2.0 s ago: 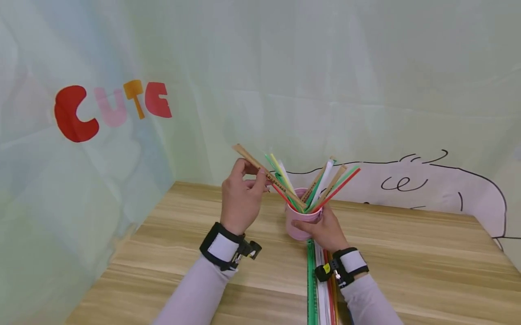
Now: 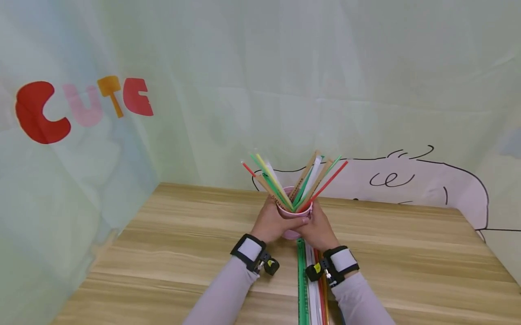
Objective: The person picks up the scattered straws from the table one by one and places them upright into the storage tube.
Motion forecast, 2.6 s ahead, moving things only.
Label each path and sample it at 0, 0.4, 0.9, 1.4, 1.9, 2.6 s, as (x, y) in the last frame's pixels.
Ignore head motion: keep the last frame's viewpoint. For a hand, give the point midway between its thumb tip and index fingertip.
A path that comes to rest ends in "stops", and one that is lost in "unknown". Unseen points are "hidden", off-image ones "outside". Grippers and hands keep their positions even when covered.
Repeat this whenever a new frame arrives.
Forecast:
blue straw: hidden hidden (315, 282) (315, 282) (316, 270) (320, 262)
right hand: (282, 206) (281, 207) (281, 210) (316, 227) (318, 249) (325, 236)

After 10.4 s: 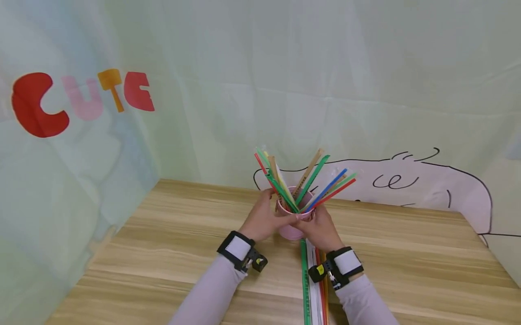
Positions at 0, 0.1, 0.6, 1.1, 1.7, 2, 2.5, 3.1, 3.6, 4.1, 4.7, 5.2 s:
orange straw: (326, 289) (326, 289) (326, 289) (326, 289) (326, 289) (324, 273) (335, 270) (350, 206) (345, 188) (326, 188) (330, 189) (330, 189)
left hand: (279, 200) (284, 200) (293, 201) (293, 202) (292, 201) (292, 201) (292, 202) (292, 202) (293, 201) (290, 202) stops
right hand: (284, 203) (285, 204) (285, 205) (286, 207) (313, 231) (317, 251) (322, 246) (349, 196) (340, 183) (312, 192) (309, 198) (285, 201)

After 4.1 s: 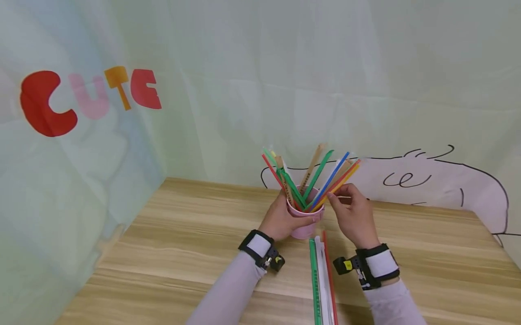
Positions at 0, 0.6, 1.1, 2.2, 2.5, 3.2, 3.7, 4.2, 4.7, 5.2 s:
green wrapped straw: (315, 283) (315, 283) (315, 283) (315, 283) (316, 286) (289, 286) (273, 264) (271, 180) (277, 183) (286, 192)
left hand: (298, 201) (298, 201) (294, 202) (291, 244) (300, 256) (290, 255) (278, 232) (249, 165) (262, 174) (276, 198)
right hand: (321, 191) (318, 197) (293, 200) (289, 202) (290, 201) (289, 202) (289, 203) (290, 202) stops

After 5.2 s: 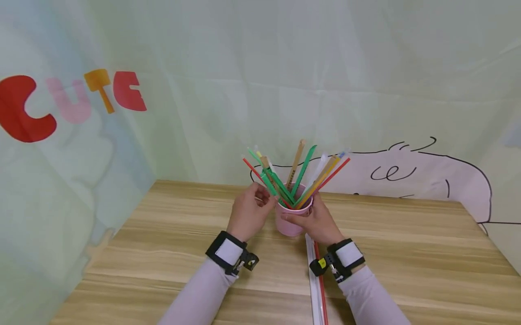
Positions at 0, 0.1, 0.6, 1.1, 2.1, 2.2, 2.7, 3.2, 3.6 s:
red straw: (322, 283) (322, 283) (322, 283) (322, 283) (322, 283) (322, 283) (322, 283) (322, 275) (340, 266)
left hand: (264, 196) (263, 198) (273, 200) (289, 196) stops
right hand: (281, 198) (281, 198) (283, 198) (285, 198) (294, 207) (299, 213) (308, 250) (307, 251) (325, 233)

